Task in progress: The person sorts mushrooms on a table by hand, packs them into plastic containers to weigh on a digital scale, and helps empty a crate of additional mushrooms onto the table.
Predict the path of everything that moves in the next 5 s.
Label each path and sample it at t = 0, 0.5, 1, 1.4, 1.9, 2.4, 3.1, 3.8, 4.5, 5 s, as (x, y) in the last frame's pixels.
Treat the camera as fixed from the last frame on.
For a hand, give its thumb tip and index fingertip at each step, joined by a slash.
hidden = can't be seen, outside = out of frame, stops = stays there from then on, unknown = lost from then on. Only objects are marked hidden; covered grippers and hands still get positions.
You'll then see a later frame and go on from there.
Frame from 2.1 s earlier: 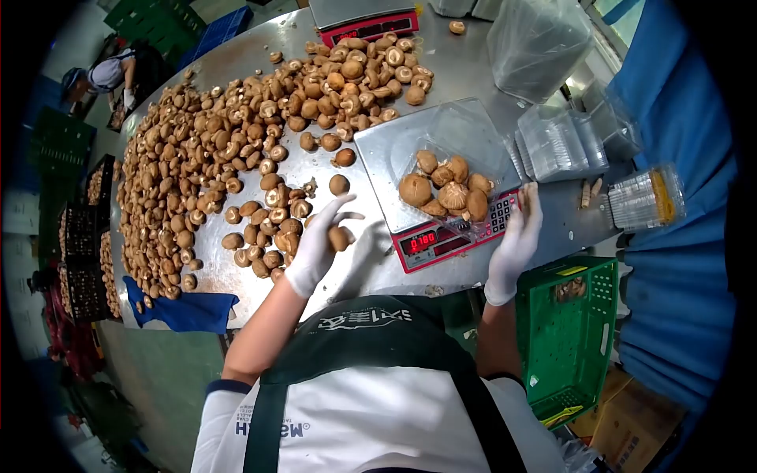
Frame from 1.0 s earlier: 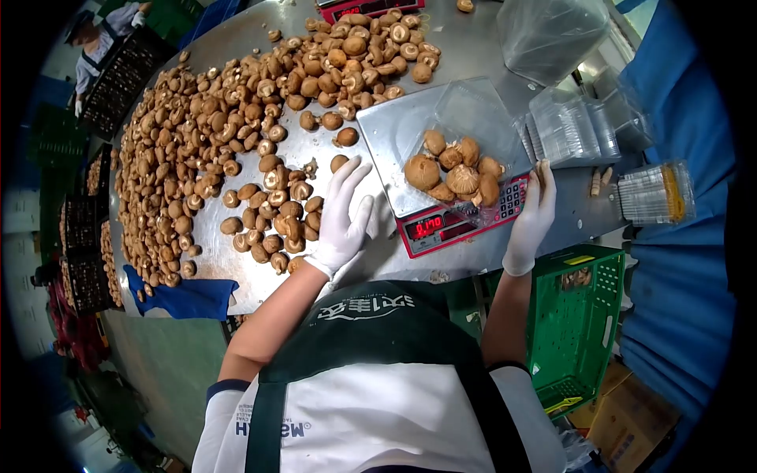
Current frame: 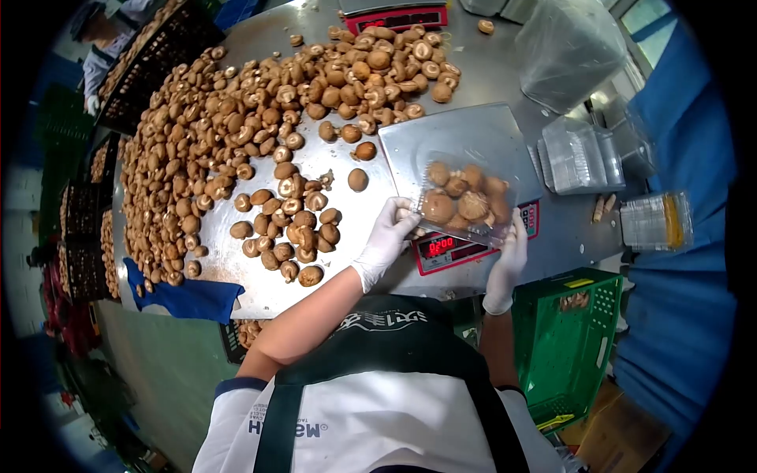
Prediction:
clear plastic clamshell filled with mushrooms: (466, 199) (453, 193) (454, 189) (454, 189) (458, 194) (590, 352) hidden hidden hidden hidden
empty clear plastic clamshell: hidden hidden hidden hidden hidden hidden (556, 153) (541, 146) (389, 172) (389, 172)
round brown mushroom: hidden hidden (374, 260) (374, 260) (374, 260) (374, 260) (374, 260) (374, 260) (348, 234) (306, 228)
brown mushroom with white stem: hidden hidden hidden hidden hidden hidden (268, 162) (271, 158) (245, 244) (271, 249)
left hand: (416, 215)/(414, 209) (403, 221)/(401, 213) (336, 264)/(339, 256) (350, 275)/(354, 266) (444, 191)/(430, 161) (475, 303)/(489, 283) (329, 301)/(325, 287) (286, 171)/(276, 159) (234, 238)/(250, 228) (257, 240)/(277, 228)
right hand: (512, 232)/(514, 211) (506, 223)/(522, 201) (455, 288)/(465, 274) (417, 279)/(411, 267) (455, 249)/(446, 233) (587, 354)/(593, 350) (565, 165)/(566, 162) (556, 181)/(556, 172) (352, 220)/(342, 219) (317, 208)/(303, 210)

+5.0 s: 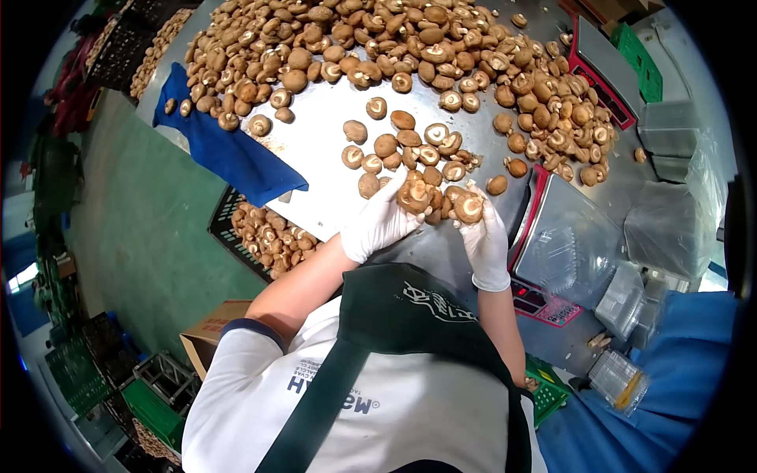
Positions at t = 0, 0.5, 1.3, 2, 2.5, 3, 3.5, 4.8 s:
round brown mushroom: (468, 208) (448, 224) (386, 193) (386, 193) (386, 193) (386, 193) (386, 193) hidden
brown mushroom with white stem: (414, 195) (418, 210) hidden hidden hidden hidden hidden hidden
left hand: (400, 171)/(426, 176) (426, 205)/(422, 201) (349, 148)/(341, 126) (244, 90)/(233, 88) (241, 26)/(259, 20) outside outside (247, 37)/(225, 35)
right hand: (488, 200)/(467, 185) (467, 209)/(450, 202) (462, 174)/(470, 152) (533, 100)/(522, 97) (565, 40)/(549, 32) (553, 116)/(541, 104) (552, 134)/(540, 117) (539, 113)/(527, 105)

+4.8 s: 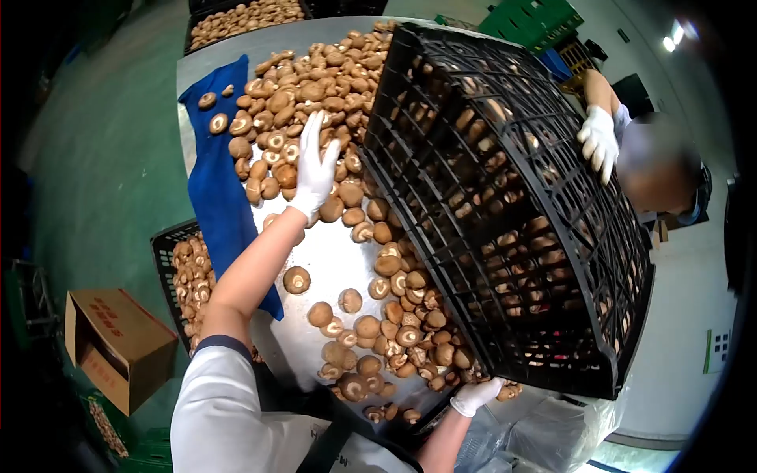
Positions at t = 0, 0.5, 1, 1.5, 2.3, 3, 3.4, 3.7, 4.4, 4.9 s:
black plastic crate of mushrooms: (509, 207) (511, 212) (515, 208) (509, 206) (508, 205) (512, 207) (502, 209) (510, 203) (515, 203) (524, 195)
left hand: (338, 143)/(321, 114) (508, 46)/(490, 43) (505, 78)/(491, 51) outside (412, 44)/(415, 36) (420, 68)/(414, 49) (376, 65)/(385, 71) (410, 53)/(410, 66) (439, 65)/(426, 43) (374, 91)/(384, 101)
right hand: (502, 366)/(496, 354) (502, 365)/(500, 352) (503, 365)/(499, 354) (497, 367)/(493, 355) (503, 363)/(501, 351) (508, 368)/(503, 355) (506, 363)/(505, 355) (507, 363)/(506, 352) (510, 363)/(507, 353) (531, 372)/(527, 360)

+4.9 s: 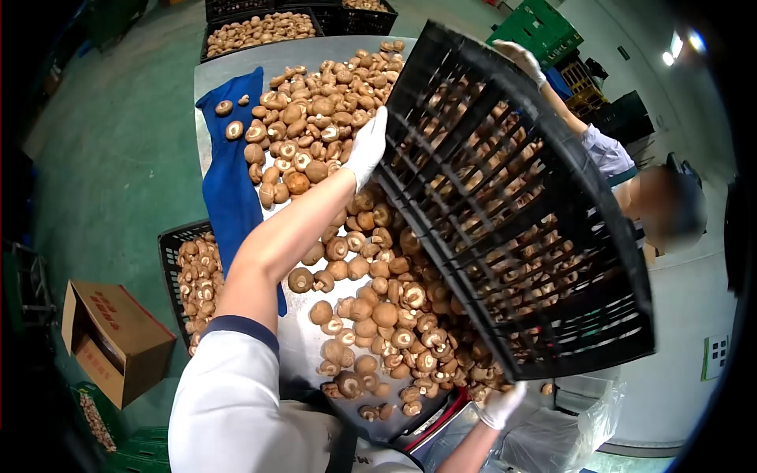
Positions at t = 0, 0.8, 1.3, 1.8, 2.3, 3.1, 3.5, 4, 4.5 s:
black plastic crate of mushrooms: (515, 207) (513, 230) (513, 230) (513, 230) (513, 230) hidden hidden hidden hidden
brown mushroom with pale underside: hidden hidden hidden hidden hidden hidden hidden (377, 420) (359, 417)
left hand: (380, 109)/(388, 119) (300, 221)/(280, 197) (281, 214)/(260, 192) (280, 213)/(258, 193) (315, 173)/(300, 151) (270, 186)/(258, 168) (275, 318)/(272, 293) (340, 410)/(354, 382) (330, 389)/(327, 366)
right hand: (521, 374)/(517, 363) (457, 381)/(468, 375) (484, 345)/(487, 335) (511, 307)/(514, 292) (291, 288)/(292, 267) (430, 198)/(440, 176) (429, 395)/(448, 381) (369, 427)/(396, 420) (352, 415)/(374, 404)

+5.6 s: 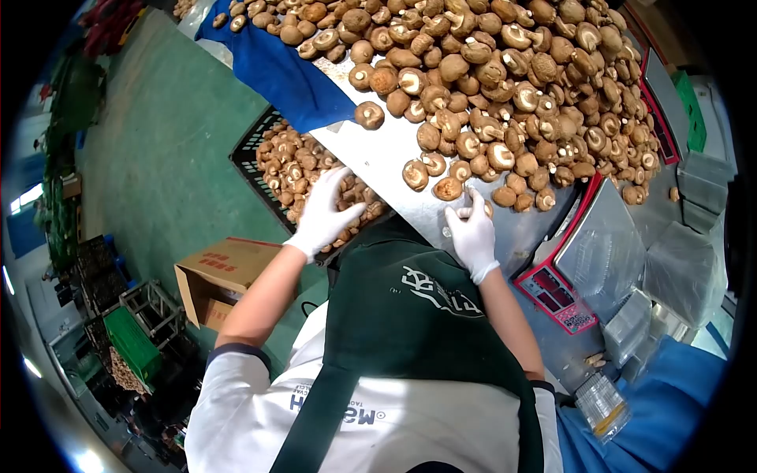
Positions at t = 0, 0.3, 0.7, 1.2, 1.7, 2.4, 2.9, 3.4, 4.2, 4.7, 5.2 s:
orange-brown mushroom: (447, 189) (437, 186) (400, 192) hidden hidden hidden hidden hidden hidden hidden hidden
brown mushroom with white stem: (415, 175) (417, 186) (388, 200) hidden hidden hidden hidden hidden hidden hidden hidden
brown mushroom with pale underside: (483, 210) (481, 214) (481, 214) (481, 214) (502, 226) (477, 225) (459, 223) (418, 239) hidden hidden hidden
round brown mushroom: hidden hidden (449, 166) (449, 166) (461, 171) (433, 173) (407, 163) (384, 181) hidden hidden hidden
broad brown mushroom: hidden hidden (505, 196) (505, 196) (497, 209) (473, 196) (447, 184) (399, 203) hidden hidden hidden
round brown mushroom: hidden hidden hidden hidden hidden (429, 138) (429, 138) (429, 138) (429, 138) (429, 138) (415, 147)
left hand: (363, 209)/(347, 169) (422, 192)/(433, 154) (398, 206)/(405, 176) (332, 186)/(317, 162) (457, 183)/(464, 164) (415, 172)/(440, 178) (384, 162)/(414, 167) (363, 179)/(396, 180) (313, 181)/(298, 170) (353, 195)/(342, 169) (418, 163)/(406, 143)
right hand: (446, 211)/(466, 192) (427, 208)/(443, 201) (418, 212)/(426, 195) (371, 226)/(362, 199) (489, 219)/(503, 204) (480, 202)/(474, 198) (466, 183)/(437, 185) (414, 197)/(392, 206) (450, 195)/(460, 191) (430, 198)/(446, 179) (444, 185)/(464, 164)

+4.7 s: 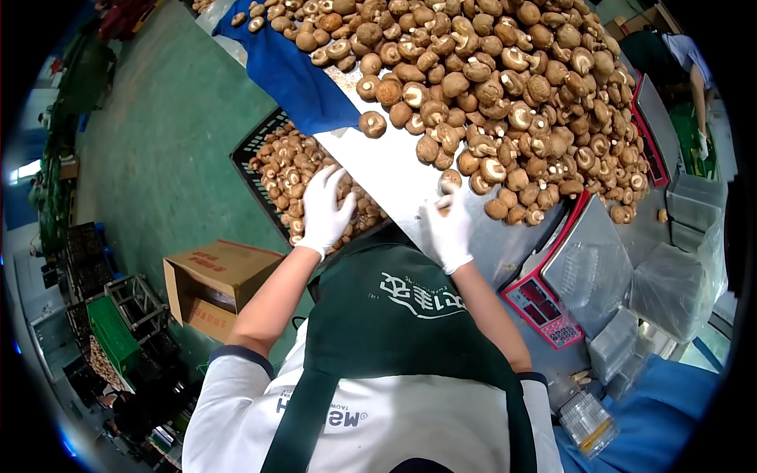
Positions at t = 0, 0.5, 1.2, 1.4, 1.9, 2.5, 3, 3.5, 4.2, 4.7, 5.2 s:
round brown mushroom: (450, 181) (449, 183) (405, 205) hidden hidden hidden hidden hidden hidden hidden hidden
round brown mushroom: (427, 149) (413, 157) (392, 195) (353, 192) hidden hidden hidden hidden hidden hidden hidden
brown mushroom with white stem: hidden (440, 140) (440, 140) (436, 142) (460, 152) (425, 194) hidden hidden hidden hidden hidden
broad brown mushroom: hidden hidden hidden hidden hidden (494, 169) (504, 168) (458, 221) (351, 186) hidden hidden
round brown mushroom: hidden hidden hidden hidden hidden hidden hidden (524, 213) (512, 216) (507, 218) (487, 191)
small brown mushroom: hidden hidden hidden hidden hidden hidden hidden (503, 206) (503, 206) (505, 195) (461, 193)
left hand: (351, 197)/(343, 172) (415, 172)/(405, 153) (405, 200)/(405, 179) (363, 191)/(365, 183) (389, 172)/(390, 155) (389, 187)/(388, 169) (388, 181)/(383, 161) (460, 209)/(474, 199) (355, 192)/(348, 173) (489, 214)/(505, 196) (452, 181)/(470, 190)
right hand: (425, 205)/(440, 189) (438, 194)/(458, 177) (395, 212)/(405, 183) (427, 157)/(438, 128) (467, 152)/(462, 135) (426, 205)/(427, 181) (502, 173)/(510, 165) (473, 239)/(478, 224) (503, 224)/(517, 217) (506, 229)/(504, 215) (499, 205)/(510, 193)

